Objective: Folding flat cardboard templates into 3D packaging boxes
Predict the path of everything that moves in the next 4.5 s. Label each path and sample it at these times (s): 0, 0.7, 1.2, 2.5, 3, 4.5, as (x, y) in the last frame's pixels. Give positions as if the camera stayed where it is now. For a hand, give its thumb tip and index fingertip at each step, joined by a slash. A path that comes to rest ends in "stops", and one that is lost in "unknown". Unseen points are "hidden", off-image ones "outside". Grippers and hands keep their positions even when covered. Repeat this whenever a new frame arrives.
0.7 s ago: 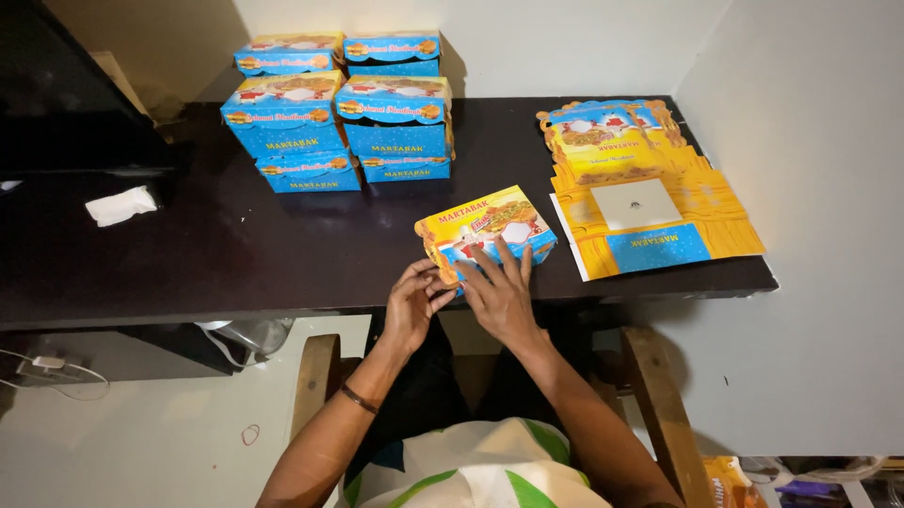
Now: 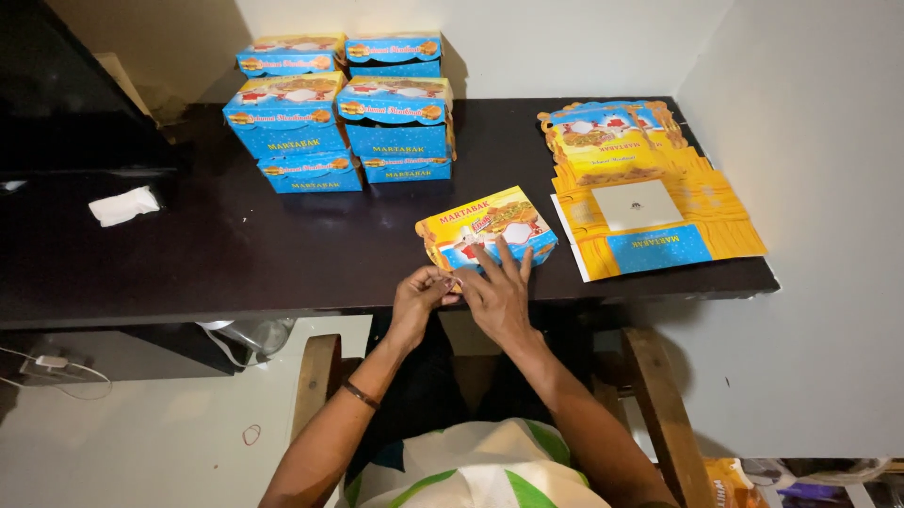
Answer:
left hand: (451, 282)/(453, 275) (434, 280)/(438, 271) (443, 276)/(446, 277) (450, 283)/(450, 281) (451, 276)/(454, 275) (472, 279)/(474, 265)
right hand: (463, 279)/(457, 273) (463, 285)/(455, 269) (461, 294)/(462, 265) (460, 299)/(449, 276) (460, 285)/(452, 279) (479, 281)/(474, 277)

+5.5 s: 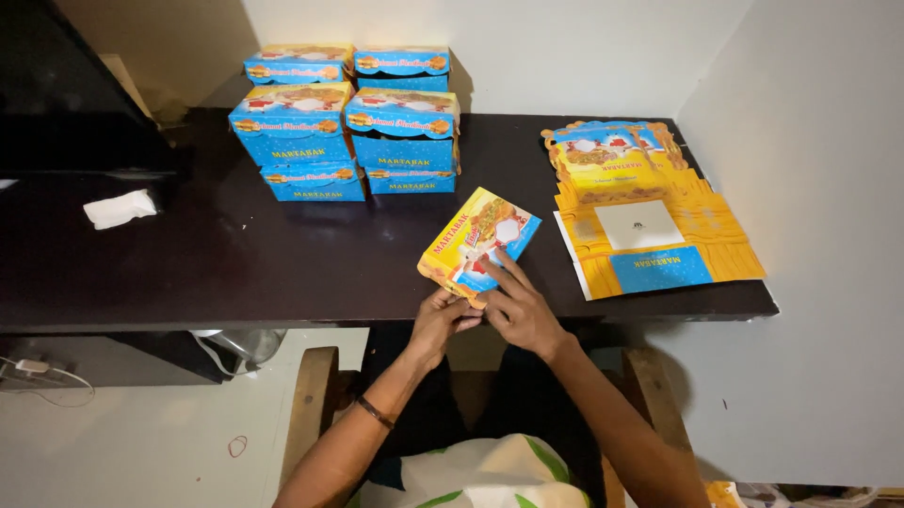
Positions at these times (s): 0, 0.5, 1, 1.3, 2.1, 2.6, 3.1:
left hand: (469, 302)/(473, 288) (469, 301)/(473, 287) (467, 308)/(469, 298) (472, 306)/(469, 301) (473, 308)/(470, 301) (458, 297)/(460, 296) (434, 281)/(423, 270)
right hand: (484, 301)/(480, 298) (485, 296)/(479, 297) (486, 301)/(482, 303) (483, 303)/(481, 302) (483, 296)/(478, 298) (508, 260)/(513, 236) (514, 257)/(519, 229)

